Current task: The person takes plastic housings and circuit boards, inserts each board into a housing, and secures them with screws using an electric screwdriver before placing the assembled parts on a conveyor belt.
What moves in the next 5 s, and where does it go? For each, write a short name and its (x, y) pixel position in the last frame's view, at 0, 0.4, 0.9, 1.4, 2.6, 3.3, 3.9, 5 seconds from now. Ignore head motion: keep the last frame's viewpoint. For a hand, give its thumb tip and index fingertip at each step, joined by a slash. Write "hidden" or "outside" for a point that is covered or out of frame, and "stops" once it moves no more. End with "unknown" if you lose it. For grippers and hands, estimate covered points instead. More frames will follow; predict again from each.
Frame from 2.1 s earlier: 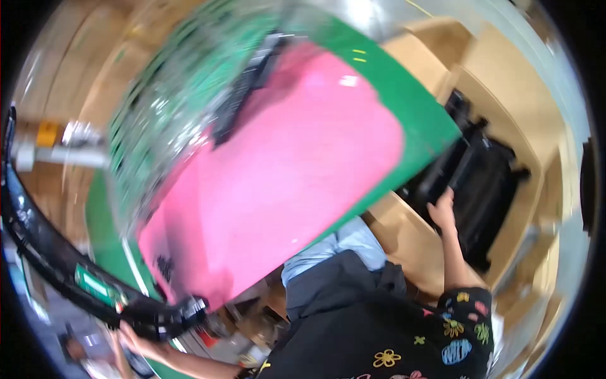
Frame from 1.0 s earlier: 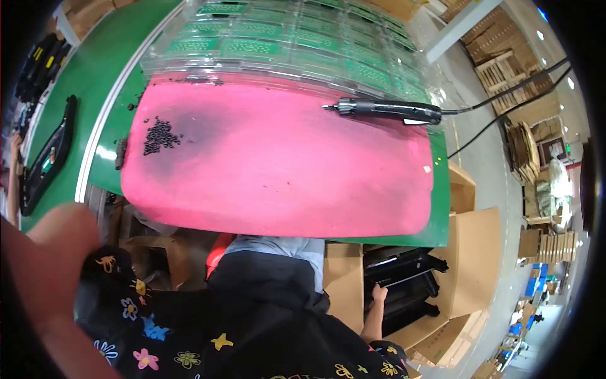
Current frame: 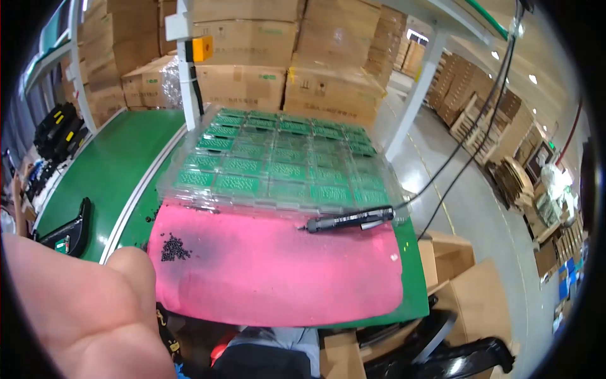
black plastic housing: (454, 360) (464, 354) (324, 299) (312, 291) (292, 291) (286, 291) stops
green circuit board: hidden hidden hidden hidden (361, 160) (278, 231) (294, 284) (287, 286)
right hand: outside/(424, 377) (427, 377)/(446, 368) (300, 364)/(305, 349) outside/(318, 366) (368, 170)/(367, 155) (303, 227)/(285, 211) (310, 315)/(325, 271) (313, 301)/(313, 273)

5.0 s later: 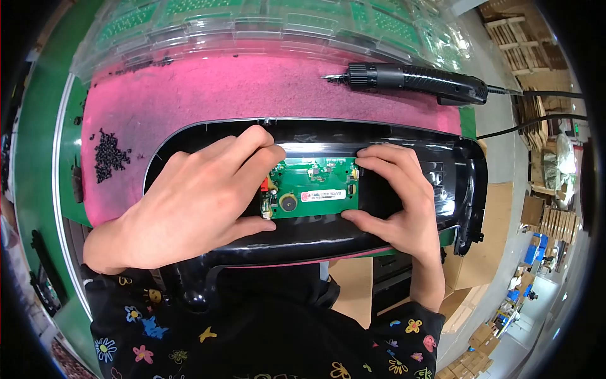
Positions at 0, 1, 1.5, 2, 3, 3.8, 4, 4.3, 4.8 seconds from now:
green circuit board: (311, 187) (308, 186) (310, 183) (310, 171) stops
black electric screwdriver: (415, 81) (415, 81) (426, 45) (450, 160) (439, 193) (453, 193) (454, 199) (439, 205) (483, 193)
left hand: (255, 221)/(275, 158) (263, 232)/(260, 153) (274, 180)/(255, 138) (274, 194)/(281, 158) (264, 182)/(261, 160) (249, 129)/(256, 127) (270, 174)/(268, 155) (270, 170)/(267, 153) (270, 167)/(261, 160)
right hand: (353, 210)/(363, 164) (465, 122)/(492, 91) (472, 19)/(427, 2) unknown

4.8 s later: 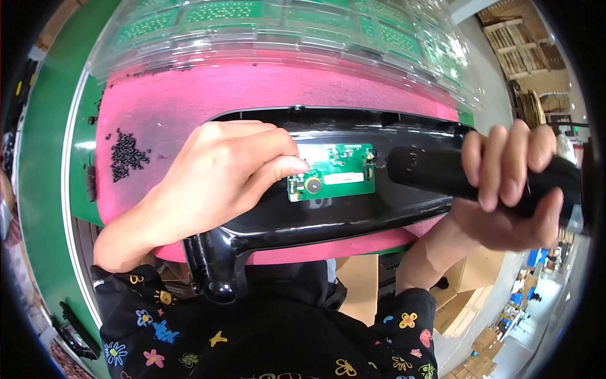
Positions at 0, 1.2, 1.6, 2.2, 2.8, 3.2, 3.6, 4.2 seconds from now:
black electric screwdriver: (478, 178) (475, 145) (450, 192) (424, 187) (404, 177) (391, 185) (382, 138) (413, 189)
left hand: (294, 167)/(286, 161) (285, 182)/(282, 177) (296, 185)/(292, 173) (292, 181)/(298, 162) (272, 182)/(275, 170) (264, 187)/(257, 180) (264, 172)/(261, 163) (276, 168)/(276, 154)
right hand: (558, 207)/(541, 157) (491, 142)/(456, 102) (551, 227)/(541, 175) (539, 235)/(532, 168) (492, 229)/(478, 141) (473, 238)/(460, 140) (395, 149)/(369, 76) (534, 209)/(495, 136)

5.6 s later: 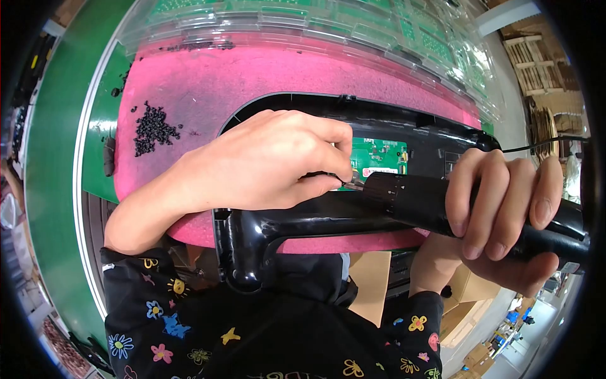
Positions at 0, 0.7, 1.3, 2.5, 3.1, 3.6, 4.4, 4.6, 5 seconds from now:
black plastic housing: (360, 180) (360, 180) (360, 180) (360, 180) (360, 180) (360, 180) (398, 185) (427, 209) (54, 80)
black plastic housing: hidden hidden hidden hidden hidden hidden (480, 360) (480, 360) (430, 267)
green circuit board: (373, 163) (373, 163) (373, 163) (373, 163) (373, 163) (373, 163) (370, 187) (397, 215) (51, 125)
black electric screwdriver: (472, 212) (470, 204) (477, 193) (478, 211) (498, 196) (510, 191) (456, 106) stops
left hand: (324, 184)/(335, 176) (347, 148)/(328, 141) (330, 162)/(325, 147) (340, 190)/(345, 168) (311, 186)/(348, 142) (312, 187)/(351, 145) (312, 140)/(296, 125) (322, 168)/(325, 146) (52, 212)/(45, 195)
right hand: (534, 286)/(543, 205) (510, 282)/(503, 180) (449, 289)/(441, 150) (552, 282)/(554, 211) (546, 220)/(530, 166) (530, 222)/(508, 155) (522, 230)/(529, 195) (505, 270)/(516, 268) (411, 253)/(416, 264)

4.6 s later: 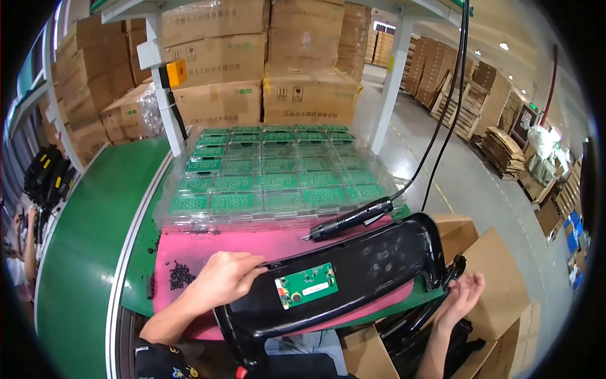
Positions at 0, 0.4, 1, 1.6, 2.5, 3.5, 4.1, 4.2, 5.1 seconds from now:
black plastic housing: (331, 280) (129, 225) (80, 256) (92, 279) stops
black plastic housing: (453, 343) (438, 336) (432, 342) (451, 336) (277, 282) (292, 282) stops
green circuit board: (307, 285) (128, 248) (82, 256) (93, 281) stops
green circuit board: hidden hidden hidden hidden hidden (235, 216) (289, 261) (293, 283) (291, 273)
left hand: (262, 272)/(261, 264) (116, 292)/(110, 282) (80, 260)/(85, 260) (379, 377)/(400, 334) (248, 266)/(241, 244) (228, 235)/(224, 200) (264, 274)/(276, 241) (263, 295)/(276, 266) (266, 290)/(271, 263)
right hand: (463, 281)/(475, 271) (418, 340)/(429, 345) (392, 352)/(402, 351) (472, 336)/(470, 330) (278, 255)/(270, 240) (258, 204)/(244, 195) (319, 286)/(321, 244) (322, 305)/(323, 270) unknown

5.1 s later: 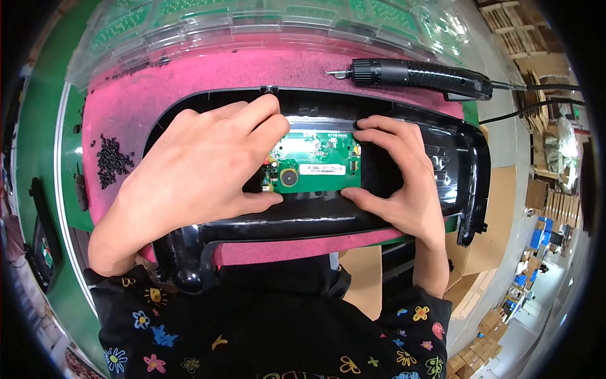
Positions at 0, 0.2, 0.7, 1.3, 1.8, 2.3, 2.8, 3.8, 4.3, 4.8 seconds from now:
green circuit board: (312, 162) (310, 162) (305, 162) (298, 164) stops
black electric screwdriver: (419, 77) (419, 77) (419, 77) (419, 77) (409, 21) (479, 61) (483, 153) (476, 176) (481, 171) (477, 165)
bunch of small black screws: hidden hidden hidden (110, 161) (136, 145) (295, 90) (292, 152) (293, 147) (300, 144) (295, 132)
left hand: (258, 188)/(272, 133) (256, 188)/(270, 133) (253, 184)/(263, 133) (109, 162)/(105, 127) (129, 142)/(131, 131) (265, 90)/(284, 63) (271, 139)/(283, 118) (276, 159)/(284, 113) (274, 150)/(285, 107) (282, 145)/(300, 106)

